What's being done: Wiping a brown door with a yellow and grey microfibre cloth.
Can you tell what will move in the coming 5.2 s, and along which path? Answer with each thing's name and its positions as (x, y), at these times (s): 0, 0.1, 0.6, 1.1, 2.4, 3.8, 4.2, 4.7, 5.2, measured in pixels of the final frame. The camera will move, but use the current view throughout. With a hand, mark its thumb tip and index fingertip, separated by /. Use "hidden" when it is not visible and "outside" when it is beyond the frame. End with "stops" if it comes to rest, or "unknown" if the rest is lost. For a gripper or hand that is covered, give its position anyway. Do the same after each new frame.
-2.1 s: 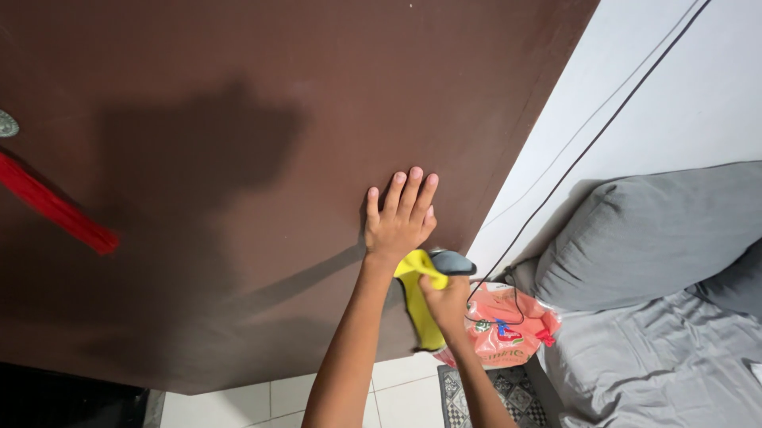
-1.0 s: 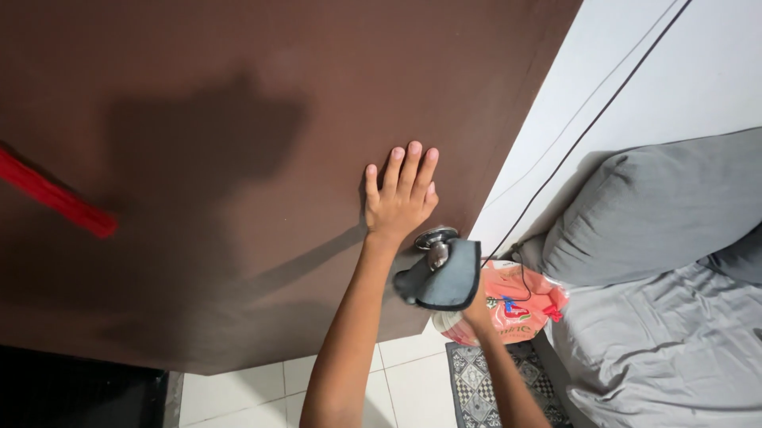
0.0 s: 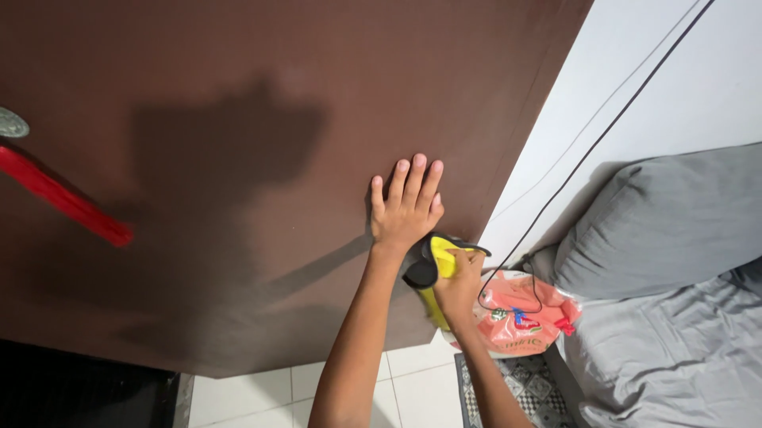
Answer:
yellow and grey microfibre cloth: (438, 267) (439, 271) (469, 227) (466, 154) outside hidden hidden hidden hidden
left hand: (435, 190)/(437, 161) (434, 189)/(437, 159) (427, 184)/(436, 156) (385, 127)/(378, 87) (212, 76)/(149, 8) (30, 239)/outside outside unknown
right hand: (437, 263)/(446, 250) (442, 258)/(453, 247) (445, 234)/(456, 213) (401, 164)/(423, 119) outside unknown

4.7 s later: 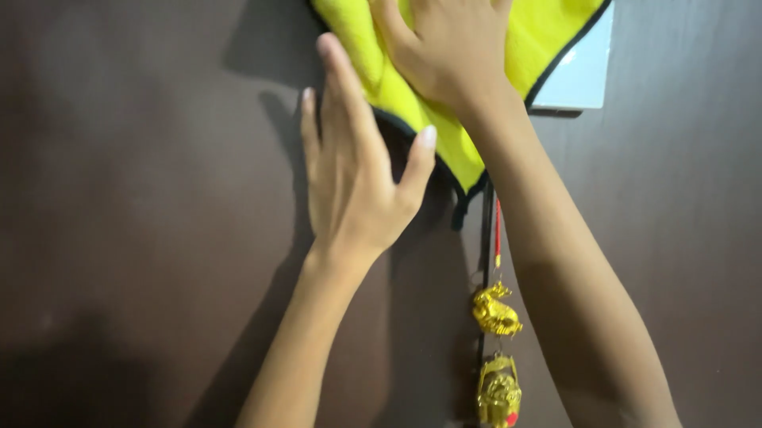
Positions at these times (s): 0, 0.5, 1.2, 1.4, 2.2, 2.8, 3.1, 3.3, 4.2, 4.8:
yellow and grey microfibre cloth: (437, 76) outside (435, 49) outside (564, 12) outside (552, 2) (490, 81) outside outside
left hand: (426, 131)/(331, 51) (427, 155)/(370, 76) (409, 173)/(350, 98) (408, 180)/(357, 101) (419, 183)/(367, 110) (416, 187)/(368, 103) (419, 178)/(367, 120) (417, 171)/(372, 113) (415, 177)/(363, 108) (412, 187)/(361, 102)

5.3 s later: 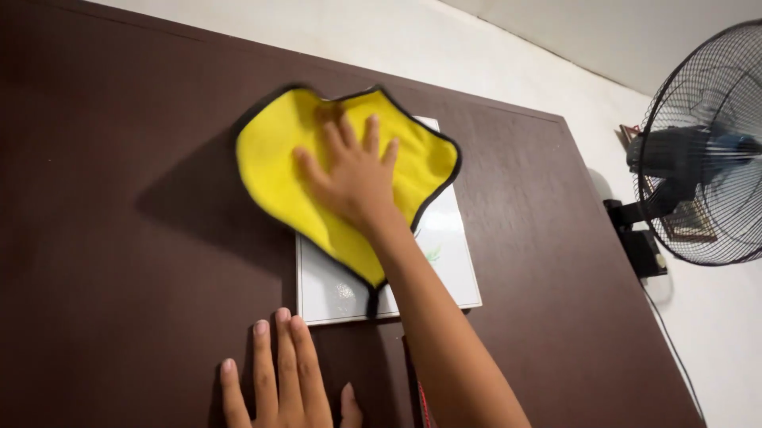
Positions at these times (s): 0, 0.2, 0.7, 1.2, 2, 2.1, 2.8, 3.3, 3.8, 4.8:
yellow and grey microfibre cloth: (348, 170) (363, 253) (385, 218) outside outside outside outside outside outside outside
left hand: (338, 386)/(291, 318) (341, 381)/(295, 329) (346, 387)/(292, 320) outside outside outside outside outside outside outside
right hand: (299, 157)/(329, 121) (313, 246)/(332, 180) (345, 191)/(361, 151) (279, 419)/(314, 334) outside outside/(60, 404) outside outside outside outside

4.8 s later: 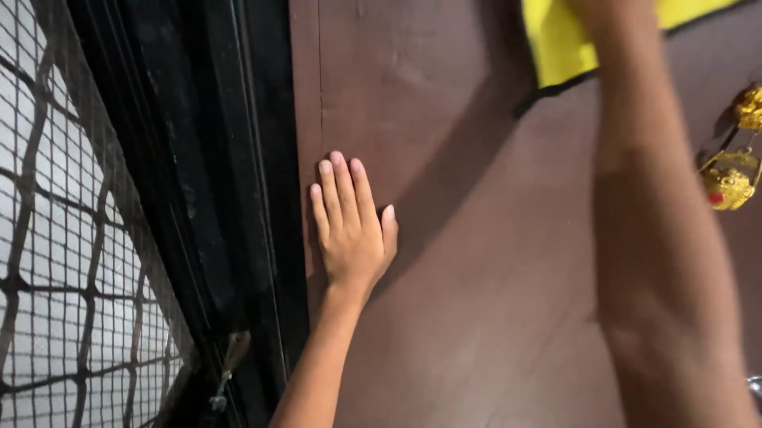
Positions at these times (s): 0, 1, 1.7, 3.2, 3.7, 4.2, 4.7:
yellow and grey microfibre cloth: (583, 33) outside outside outside outside outside outside
left hand: (389, 206)/(351, 163) (376, 93)/(348, 23) (382, 99)/(353, 26) outside outside outside outside
right hand: (336, 40)/(379, 23) outside outside outside outside outside outside

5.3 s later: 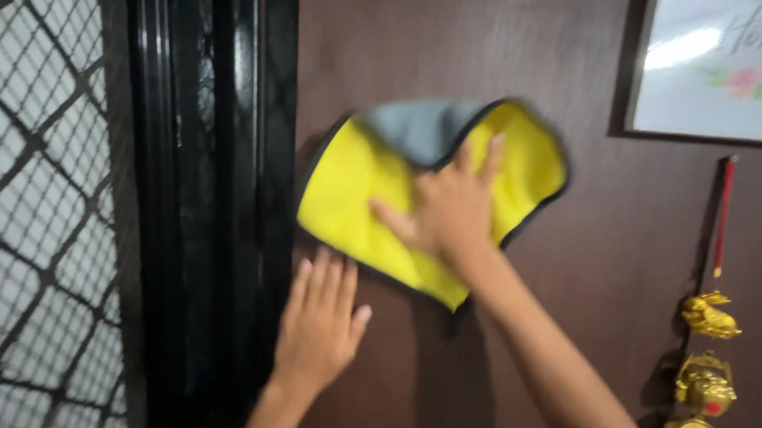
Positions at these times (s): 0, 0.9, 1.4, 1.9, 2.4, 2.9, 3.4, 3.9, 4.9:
yellow and grey microfibre cloth: (431, 190) (531, 220) outside (513, 403) outside outside outside (755, 404) outside
left hand: (362, 301)/(348, 259) (380, 410)/(363, 360) (359, 401)/(347, 363) (361, 403)/(333, 363) (351, 409)/(316, 379) outside/(534, 414) outside outside (703, 417)/(661, 378)
right hand: (374, 197)/(416, 159) (465, 225)/(518, 190) outside/(422, 395) (467, 412)/(493, 427) outside outside/(717, 404) outside (691, 399)/(716, 360) (730, 353)/(740, 321)

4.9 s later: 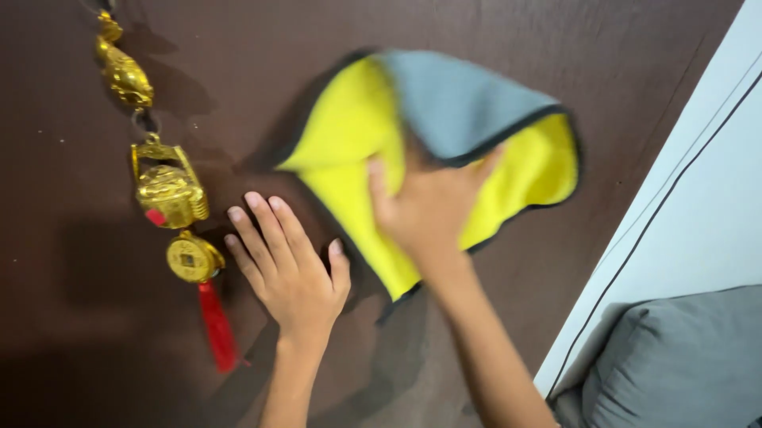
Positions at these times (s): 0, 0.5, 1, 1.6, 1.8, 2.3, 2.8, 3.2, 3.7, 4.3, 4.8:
yellow and grey microfibre cloth: (435, 155) hidden hidden (384, 123) (442, 129) (440, 221) (515, 191) (571, 105) (584, 206) (641, 156) (612, 211)
left hand: (332, 237)/(275, 199) (341, 245)/(290, 208) (340, 244)/(290, 206) (337, 248)/(285, 205) (335, 239)/(282, 199) (333, 242)/(286, 203) (335, 246)/(283, 206) stops

